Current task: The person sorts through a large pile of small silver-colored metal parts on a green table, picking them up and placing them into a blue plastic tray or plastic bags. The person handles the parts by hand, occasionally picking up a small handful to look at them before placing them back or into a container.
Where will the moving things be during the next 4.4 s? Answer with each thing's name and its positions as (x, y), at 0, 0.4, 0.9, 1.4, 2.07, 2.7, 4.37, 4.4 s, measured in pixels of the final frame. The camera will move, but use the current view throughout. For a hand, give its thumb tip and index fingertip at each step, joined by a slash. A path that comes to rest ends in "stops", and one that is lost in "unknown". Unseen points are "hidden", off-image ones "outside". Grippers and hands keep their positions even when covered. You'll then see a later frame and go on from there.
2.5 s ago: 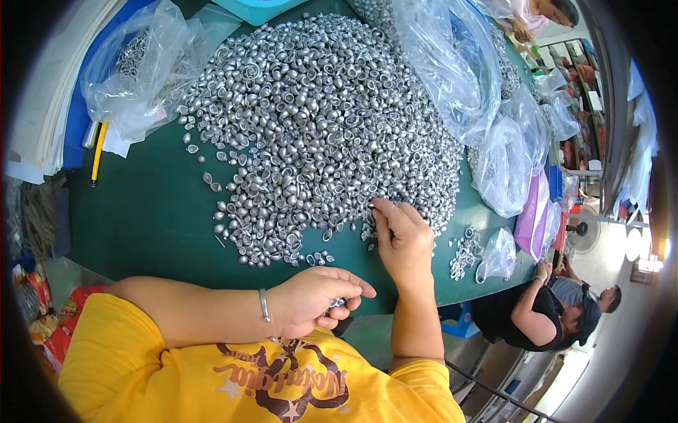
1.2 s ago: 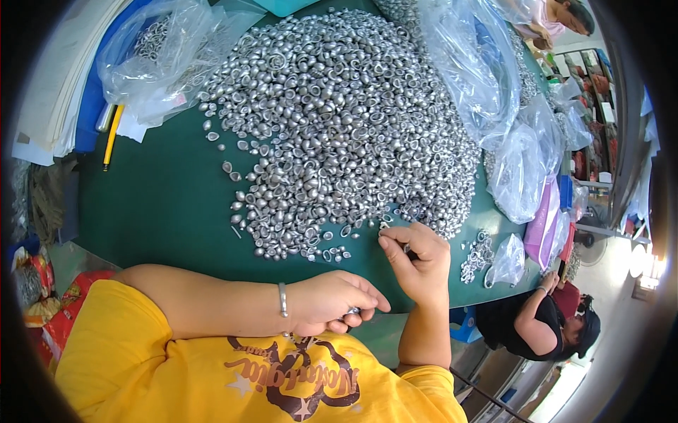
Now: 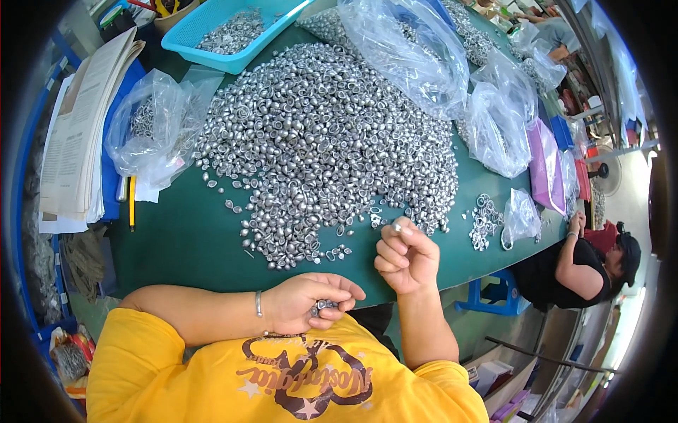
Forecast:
handful of small silver metal parts: (322, 307) (321, 309) (325, 307) (321, 293) (295, 243) (292, 256) hidden hidden
left hand: (346, 295)/(360, 299) (344, 294)/(359, 298) (347, 294)/(362, 298) (345, 270)/(356, 283) (318, 223)/(324, 222) (316, 230)/(329, 224) (406, 149)/(393, 162) (427, 170)/(400, 181)
right hand: (406, 226)/(400, 226) (358, 225)/(360, 221) (343, 228)/(344, 220) (344, 221)/(343, 216) (336, 230)/(333, 230) (356, 228)/(352, 222) (402, 163)/(382, 150) (409, 163)/(390, 149)

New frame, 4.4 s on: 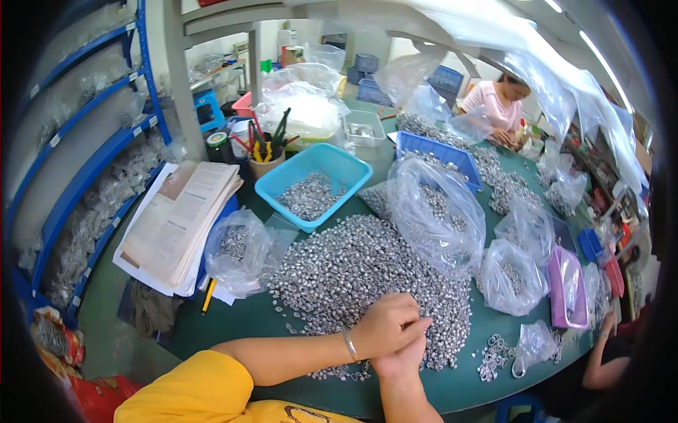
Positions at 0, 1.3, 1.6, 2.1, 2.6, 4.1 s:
left hand: (428, 320)/(410, 327) (307, 314)/(316, 307) (325, 348)/(330, 342) (324, 345)/(327, 338) (322, 346)/(325, 339) (340, 348)/(341, 343)
right hand: (422, 314)/(407, 304) (438, 191)/(438, 180) (391, 342)/(388, 338) (370, 363)/(367, 354) (364, 363)/(368, 356) (367, 356)/(358, 346)

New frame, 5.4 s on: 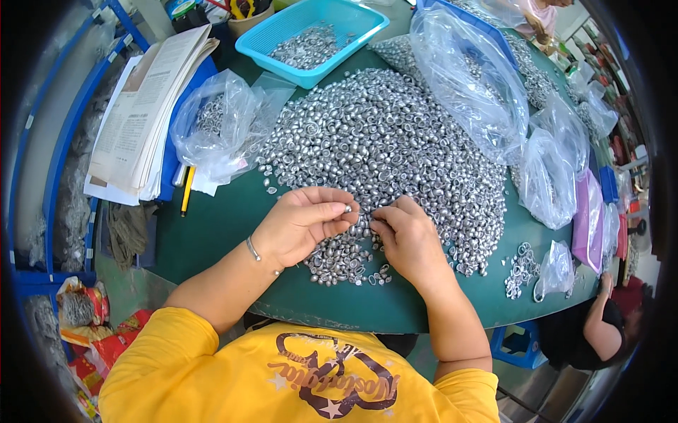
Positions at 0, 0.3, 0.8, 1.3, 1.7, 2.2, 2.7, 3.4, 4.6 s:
handful of small silver metal parts: (345, 209) (330, 213) (346, 217) (330, 215) (331, 216) (334, 214) (334, 216) (334, 219) (342, 233)
handful of small silver metal parts: hidden hidden (413, 218) (407, 219) (403, 220) (403, 221) (404, 222) (402, 218) (396, 245)
left hand: (337, 202)/(348, 198) (348, 215)/(351, 207) (349, 223)/(353, 211) (352, 225)/(356, 212) (353, 224)/(354, 209) (346, 216)/(345, 211) (350, 238)/(352, 233) (347, 215)/(354, 211) (356, 228)/(363, 224)
right hand: (381, 224)/(380, 217) (381, 224)/(380, 217) (409, 217)/(405, 205) (387, 236)/(381, 228) (394, 215)/(383, 202) (371, 222)/(374, 215) (409, 210)/(398, 208) (410, 211)/(404, 207) (390, 221)/(380, 220)

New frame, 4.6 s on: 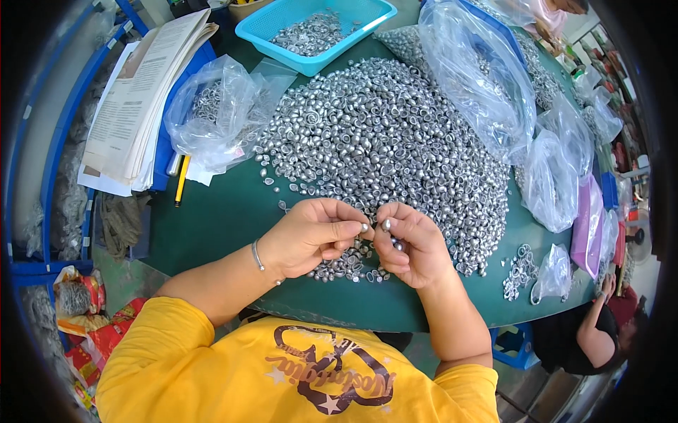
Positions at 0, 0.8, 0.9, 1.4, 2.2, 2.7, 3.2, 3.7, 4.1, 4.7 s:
handful of small silver metal parts: (341, 228) (338, 223) (338, 223) (336, 220) (336, 221) (336, 219) (302, 203) (311, 221) (295, 199) hidden
handful of small silver metal parts: (397, 243) (397, 238) (397, 237) (397, 234) (394, 227) (398, 244) (398, 250) (398, 257) (393, 255) (386, 252)
left hand: (357, 224)/(364, 220) (346, 230)/(354, 223) (347, 228)/(351, 221) (353, 227)/(355, 221) (358, 227)/(363, 223) (353, 222)/(361, 218) (323, 210)/(316, 205) (341, 234)/(338, 226) (313, 208)/(318, 203) (313, 235)/(315, 225)
right hand: (392, 219)/(381, 217) (374, 236)/(377, 228) (378, 230)/(379, 223) (396, 219)/(386, 215) (377, 230)/(374, 218) (392, 227)/(383, 222) (370, 227)/(381, 225) (393, 237)/(379, 249) (368, 247)/(371, 238) (375, 252)/(377, 241)

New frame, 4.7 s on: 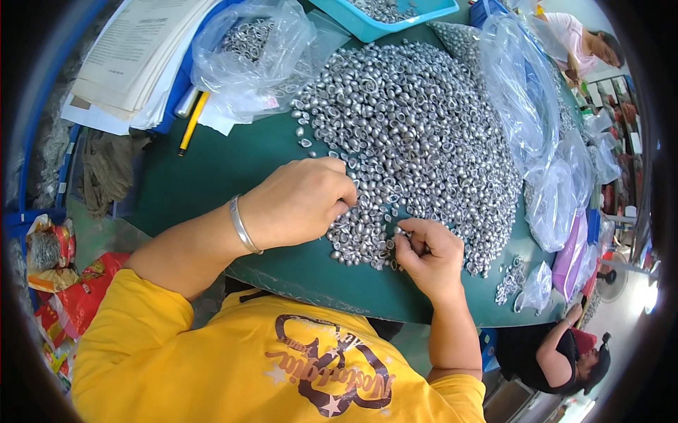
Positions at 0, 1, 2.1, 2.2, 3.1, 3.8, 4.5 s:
handful of small silver metal parts: hidden (342, 199) (338, 178) (334, 179) hidden (344, 199) (342, 194)
handful of small silver metal parts: (411, 240) (426, 236) hidden hidden hidden (438, 224) (407, 227)
left hand: (344, 212)/(347, 201) (368, 220)/(365, 211) (354, 184)/(363, 177) (351, 178)/(362, 172) (349, 222)/(356, 217) (366, 198)/(369, 207) (360, 172)/(369, 179)
right hand: (400, 239)/(404, 228) (393, 236)/(398, 223) (373, 219)/(377, 219) (374, 218)/(375, 213) (392, 239)/(388, 232) (434, 224)/(428, 219) (381, 219)/(380, 208)

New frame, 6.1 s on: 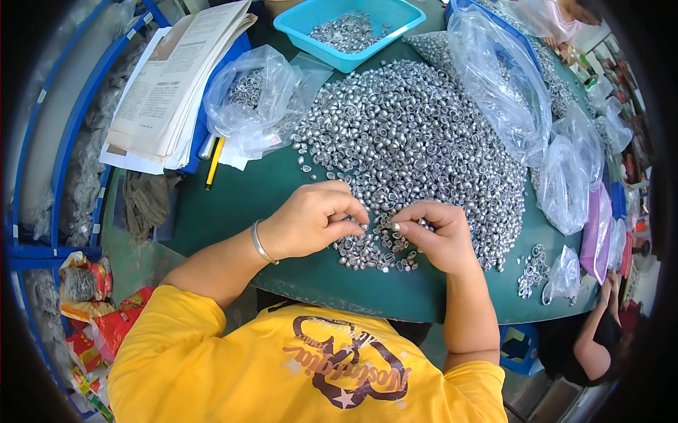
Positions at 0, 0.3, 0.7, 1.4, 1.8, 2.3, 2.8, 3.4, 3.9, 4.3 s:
handful of small silver metal parts: (341, 219) (294, 196) (302, 202) (313, 211) (318, 214) (301, 191) (296, 192) (289, 194) (270, 167) hidden
handful of small silver metal parts: (426, 224) (425, 227) (414, 226) (394, 223) (399, 212) (405, 200) (402, 204) (398, 210) hidden hidden
left hand: (357, 232)/(362, 222) (303, 171)/(311, 178) (326, 224)/(323, 216) (333, 230)/(335, 225) (338, 225)/(340, 217) (322, 197)/(321, 194) (345, 206)/(345, 200) (310, 182)/(312, 180) (290, 141)/(289, 144) (316, 187)/(316, 180)
right hand: (399, 227)/(397, 222) (423, 223)/(417, 224) (363, 226)/(356, 218) (392, 227)/(389, 223) (368, 202)/(365, 196) (387, 196)/(383, 197) (367, 201)/(362, 193) (368, 218)/(362, 208) (396, 28)/(392, 39) (349, 180)/(345, 174)

